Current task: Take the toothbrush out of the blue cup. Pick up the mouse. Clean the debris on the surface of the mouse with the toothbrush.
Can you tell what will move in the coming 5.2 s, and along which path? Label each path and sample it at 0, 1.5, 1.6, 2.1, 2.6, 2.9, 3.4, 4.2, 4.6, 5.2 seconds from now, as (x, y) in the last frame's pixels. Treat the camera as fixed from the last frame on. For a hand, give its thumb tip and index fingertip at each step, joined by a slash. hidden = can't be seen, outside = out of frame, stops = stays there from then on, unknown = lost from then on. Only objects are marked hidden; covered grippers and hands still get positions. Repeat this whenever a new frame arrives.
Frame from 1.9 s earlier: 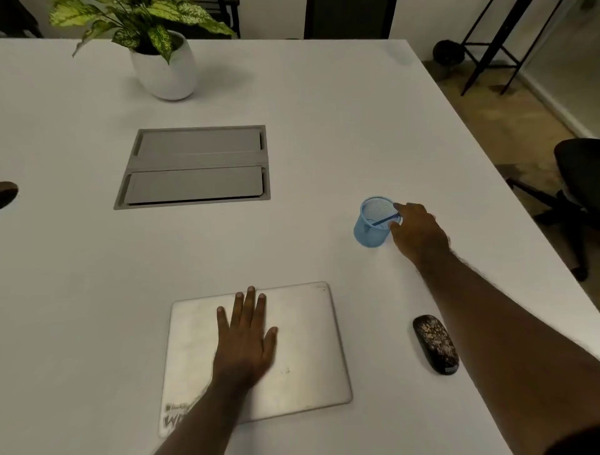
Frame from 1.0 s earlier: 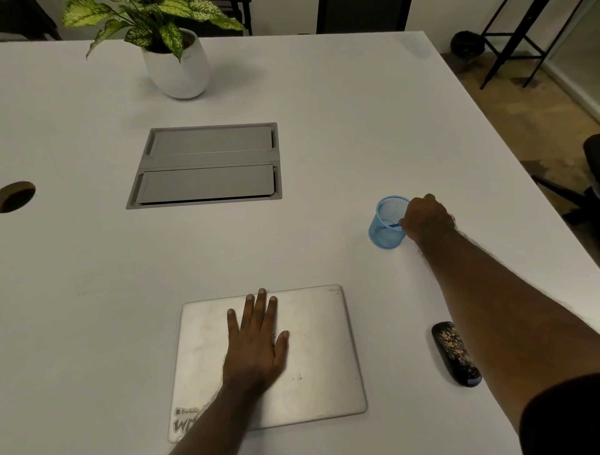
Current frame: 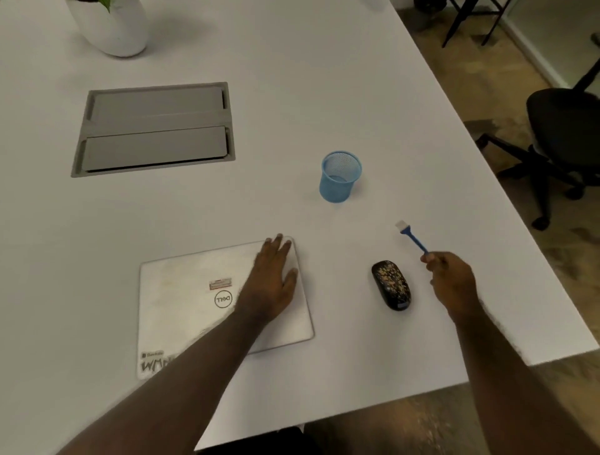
small blue toothbrush: (416, 241) (420, 268) (423, 272) (461, 322) outside outside outside outside outside outside
black computer mouse: (391, 285) (396, 290) (398, 293) (411, 339) (435, 405) outside outside outside outside outside
left hand: (293, 269)/(287, 239) (381, 282)/(389, 284) (383, 287)/(394, 289) (397, 324)/(421, 337) (425, 380)/(458, 409) outside outside outside outside outside
right hand: (431, 256)/(423, 261) (428, 287)/(417, 284) (432, 292)/(420, 289) (474, 350)/(458, 345) outside outside outside outside outside outside

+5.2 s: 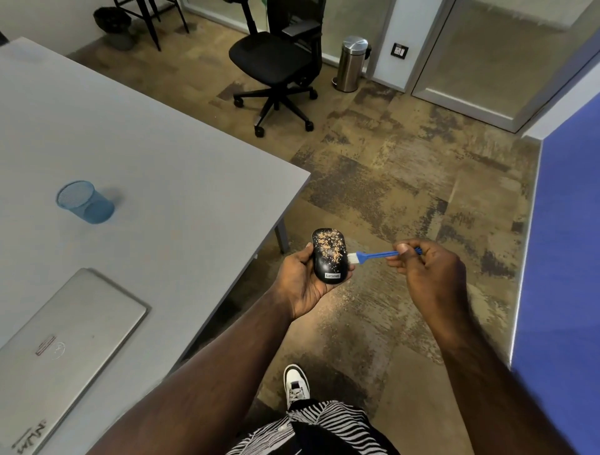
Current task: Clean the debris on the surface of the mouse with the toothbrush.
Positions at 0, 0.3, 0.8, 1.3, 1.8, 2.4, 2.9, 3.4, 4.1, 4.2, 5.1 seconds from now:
small blue toothbrush: (382, 254) (380, 258) (387, 250) (393, 243) (392, 248) (390, 246) (389, 243) (395, 236) (388, 237) (391, 235) (392, 231)
black computer mouse: (330, 256) (330, 254) (335, 255) (338, 259) (339, 260) (339, 261) (341, 262) (345, 264) (346, 267) stops
left hand: (313, 247)/(340, 250) (314, 246)/(340, 248) (318, 246)/(346, 250) (322, 248)/(347, 254) (321, 249)/(349, 256) (322, 251)/(349, 257) (324, 251)/(350, 259) (327, 254)/(356, 261) (328, 255)/(357, 265) (328, 255)/(358, 265) (333, 256)/(360, 267)
right hand: (400, 243)/(394, 245) (397, 245)/(390, 245) (403, 238)/(398, 240) (410, 232)/(404, 236) (407, 234)/(401, 237) (406, 231)/(401, 233) (406, 227)/(403, 231) (411, 221)/(407, 224) (404, 219)/(401, 224) (406, 217)/(401, 223) (404, 213)/(402, 221)

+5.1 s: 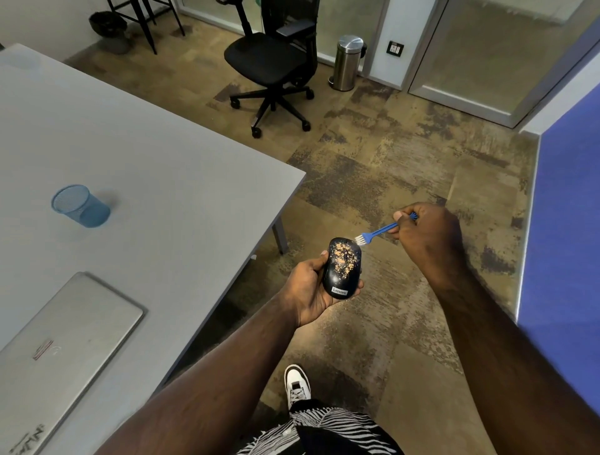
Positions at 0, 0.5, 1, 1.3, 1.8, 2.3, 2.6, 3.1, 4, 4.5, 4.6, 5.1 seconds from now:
small blue toothbrush: (384, 229) (381, 232) (385, 236) (388, 236) (393, 235) (392, 232) (392, 228) (390, 229) (397, 234) (397, 242) (403, 239) (397, 244)
right hand: (396, 210)/(395, 218) (394, 214)/(392, 222) (398, 217)/(395, 223) (402, 218)/(399, 224) (407, 217)/(404, 222) (404, 213)/(402, 221) (404, 209)/(402, 217) (402, 210)/(401, 218) (410, 215)/(407, 222) (408, 224)/(406, 228) (417, 220)/(413, 224) (411, 225)/(408, 228)

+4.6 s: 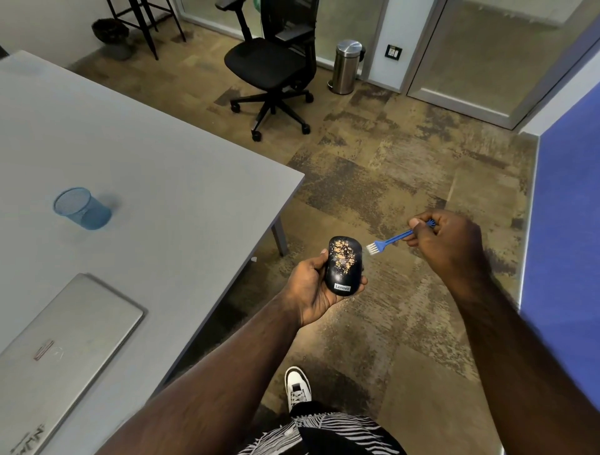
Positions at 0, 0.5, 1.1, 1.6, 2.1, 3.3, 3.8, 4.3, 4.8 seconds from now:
small blue toothbrush: (398, 237) (392, 242) (394, 236) (396, 234) (392, 232) (384, 263) (386, 256) (401, 244) (392, 253)
left hand: (326, 254)/(356, 265) (326, 252)/(355, 261) (328, 250)/(354, 259) (330, 251)/(357, 261) (329, 250)/(357, 261) (325, 246)/(350, 250) stops
right hand: (412, 219)/(409, 223) (407, 224)/(403, 226) (410, 218)/(406, 220) (410, 216)/(407, 221) (405, 213)/(403, 217) (402, 252)/(399, 249) (406, 243)/(401, 242) (420, 233)/(416, 230) (410, 238)/(409, 237)

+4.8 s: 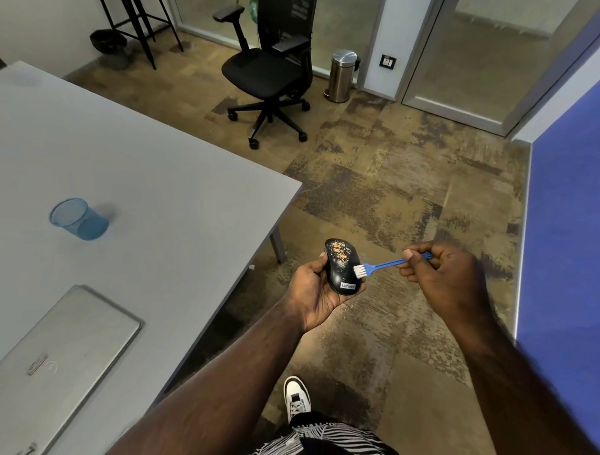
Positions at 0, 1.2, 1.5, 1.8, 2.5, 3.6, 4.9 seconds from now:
small blue toothbrush: (391, 264) (386, 260) (389, 256) (392, 256) (395, 250) (388, 244) (399, 246)
right hand: (408, 249)/(407, 248) (403, 247)/(401, 243) (404, 244)/(403, 241) (410, 243)/(407, 240) (413, 235)/(410, 234) (405, 229)/(405, 228) (411, 230)/(408, 231)

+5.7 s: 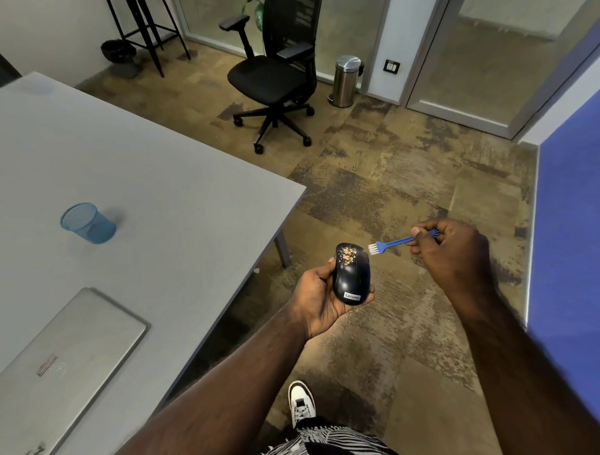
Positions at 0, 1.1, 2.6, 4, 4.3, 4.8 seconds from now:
small blue toothbrush: (401, 241) (403, 247) (394, 236) (393, 235) (391, 233) (378, 235)
right hand: (415, 225)/(413, 228) (417, 230)/(416, 231) (410, 217)/(404, 218) (408, 214)/(403, 216) (404, 214)/(399, 217) (392, 214)/(388, 218)

